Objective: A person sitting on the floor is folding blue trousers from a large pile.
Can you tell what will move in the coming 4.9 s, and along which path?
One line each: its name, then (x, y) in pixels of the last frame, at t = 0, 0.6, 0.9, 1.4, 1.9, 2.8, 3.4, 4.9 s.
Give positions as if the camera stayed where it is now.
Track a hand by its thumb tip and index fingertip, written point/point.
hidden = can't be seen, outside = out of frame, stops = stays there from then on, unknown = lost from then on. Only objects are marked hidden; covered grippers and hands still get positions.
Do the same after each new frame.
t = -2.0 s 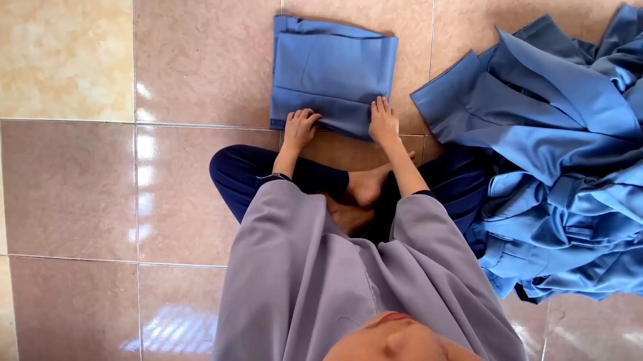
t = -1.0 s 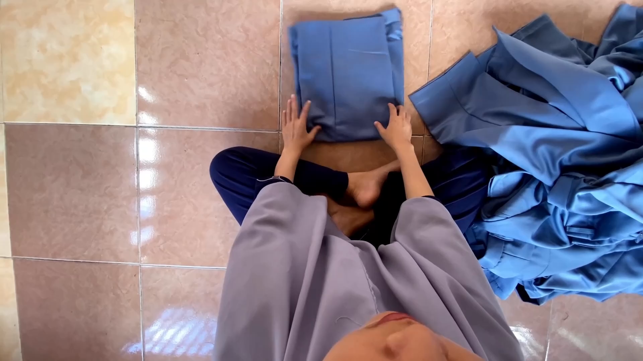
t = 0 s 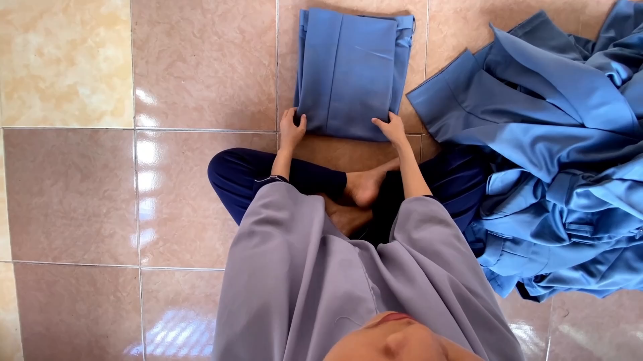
blue trousers: (352, 75) (352, 73) (353, 76) (355, 76) (354, 77) (353, 76) (354, 77) (386, 48)
left hand: (305, 114)/(300, 108) (306, 115)/(296, 101) (308, 115)/(298, 110) (319, 104)/(302, 96) (314, 100)/(308, 101) (315, 97)/(306, 100) (312, 106)/(303, 106) (364, 106)/(369, 103)
right hand: (370, 120)/(381, 112) (379, 104)/(384, 106) (380, 113)/(383, 116) (382, 113)/(384, 117) (376, 115)/(383, 119) (378, 106)/(390, 105) (379, 112)/(384, 112) (338, 80)/(333, 54)

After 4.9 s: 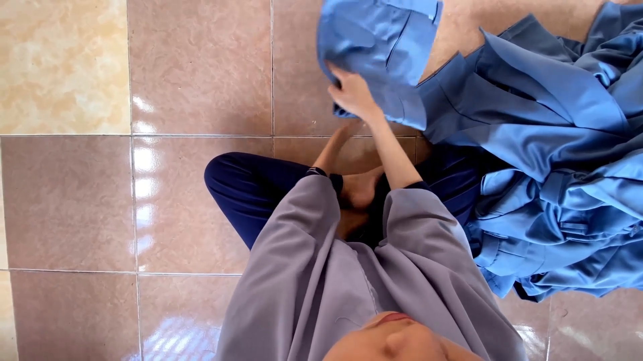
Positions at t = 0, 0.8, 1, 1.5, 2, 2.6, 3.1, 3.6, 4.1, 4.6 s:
blue trousers: (380, 55) (358, 75) (354, 79) (345, 83) (346, 84) (347, 87) (348, 88) (349, 95) (347, 99) (297, 101)
left hand: (359, 112)/(365, 109) (317, 120)/(309, 113) (313, 125)/(304, 116) (300, 105)/(294, 109) (296, 105)/(291, 107) (298, 104)/(296, 107) (314, 109)/(297, 106) (316, 94)/(304, 101) (304, 87)/(305, 93) (240, 115)/(243, 123)
right hand: (334, 88)/(328, 63) (394, 113)/(406, 101) (392, 119)/(409, 109) (382, 108)/(394, 101) (390, 106)/(400, 99) (397, 105)/(396, 108) (383, 116)/(391, 111) (377, 97)/(392, 103) (384, 92)/(392, 93) (349, 91)/(354, 83)

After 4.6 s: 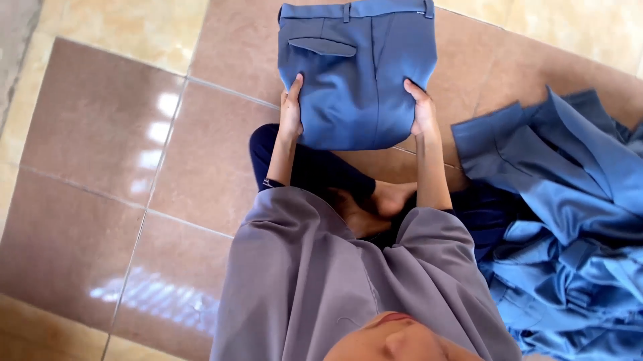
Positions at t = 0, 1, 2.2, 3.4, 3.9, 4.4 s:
blue trousers: (357, 76) (173, 183) (180, 184) (180, 156) stops
left hand: (298, 74)/(297, 84) (151, 222)/(152, 223) (201, 196)/(178, 195) (194, 169)/(168, 167) (223, 113)/(190, 101) (328, 84)/(308, 56)
right hand: (406, 82)/(410, 79) (183, 148)/(189, 133) (204, 192)/(193, 175) (198, 173)/(181, 156) (224, 108)/(214, 76) (344, 82)/(360, 52)

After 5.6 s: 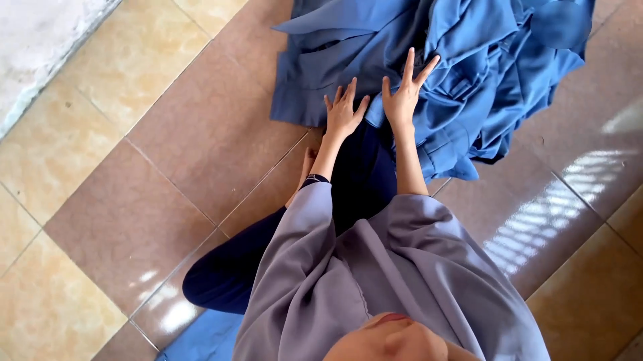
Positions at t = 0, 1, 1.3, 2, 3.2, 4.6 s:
blue trousers: (367, 40) (379, 57) (361, 72) (352, 97) (236, 162) (232, 149)
left hand: (369, 100)/(354, 79) (369, 107)/(336, 57) (362, 101)/(326, 49) (279, 109)/(238, 65) (220, 185)/(191, 184) (255, 192)/(234, 187)
right hand: (389, 78)/(413, 49) (366, 116)/(392, 66) (389, 105)/(413, 58) (414, 84)/(418, 69) (263, 133)/(247, 117) (275, 185)/(261, 178)

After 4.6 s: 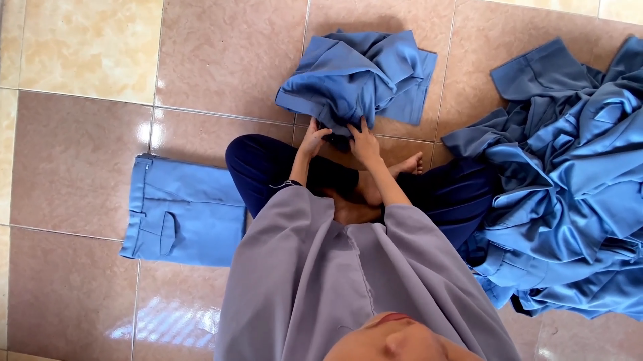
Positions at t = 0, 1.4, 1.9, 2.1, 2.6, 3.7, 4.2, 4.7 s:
blue trousers: (354, 80) (350, 75) (357, 71) (362, 74) (378, 82) (358, 78) (349, 81) (387, 62)
left hand: (335, 131)/(321, 109) (297, 91)/(301, 100) (304, 103)/(295, 88) (294, 110)/(288, 88) (307, 102)/(309, 83) (307, 88)/(302, 74) (278, 86)/(281, 73) (263, 73)/(259, 71)
right hand: (352, 141)/(347, 125) (396, 110)/(410, 72) (427, 84)/(415, 79) (447, 81)/(436, 81) (452, 56)/(443, 71) (345, 126)/(357, 96) (389, 114)/(384, 103) (472, 82)/(500, 64)

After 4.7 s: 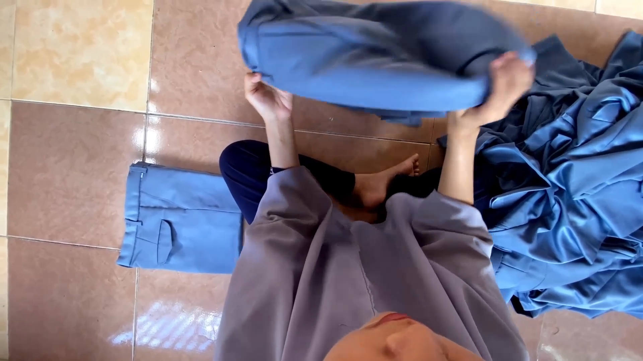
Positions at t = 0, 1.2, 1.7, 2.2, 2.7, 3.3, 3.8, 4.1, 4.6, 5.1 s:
blue trousers: (382, 60) (357, 85) (333, 94) (331, 86) (329, 89) (324, 86) (317, 94) (317, 92) (344, 98) (394, 32)
left hand: (259, 73)/(255, 70) (334, 99)/(342, 86) (354, 94)/(358, 78) (304, 59)/(304, 42) (325, 74)/(323, 60) (299, 79)/(295, 69) (297, 81)/(293, 69) (291, 83)/(288, 69) (268, 71)/(262, 61) (246, 26)/(235, 9)
right hand: (466, 78)/(493, 60) (378, 112)/(374, 107) (382, 117)/(391, 102) (431, 96)/(430, 85) (432, 86)/(426, 73) (428, 31)/(449, 6) (363, 99)/(364, 78) (362, 104)/(359, 95) (425, 85)/(423, 76) (539, 57)/(567, 45)

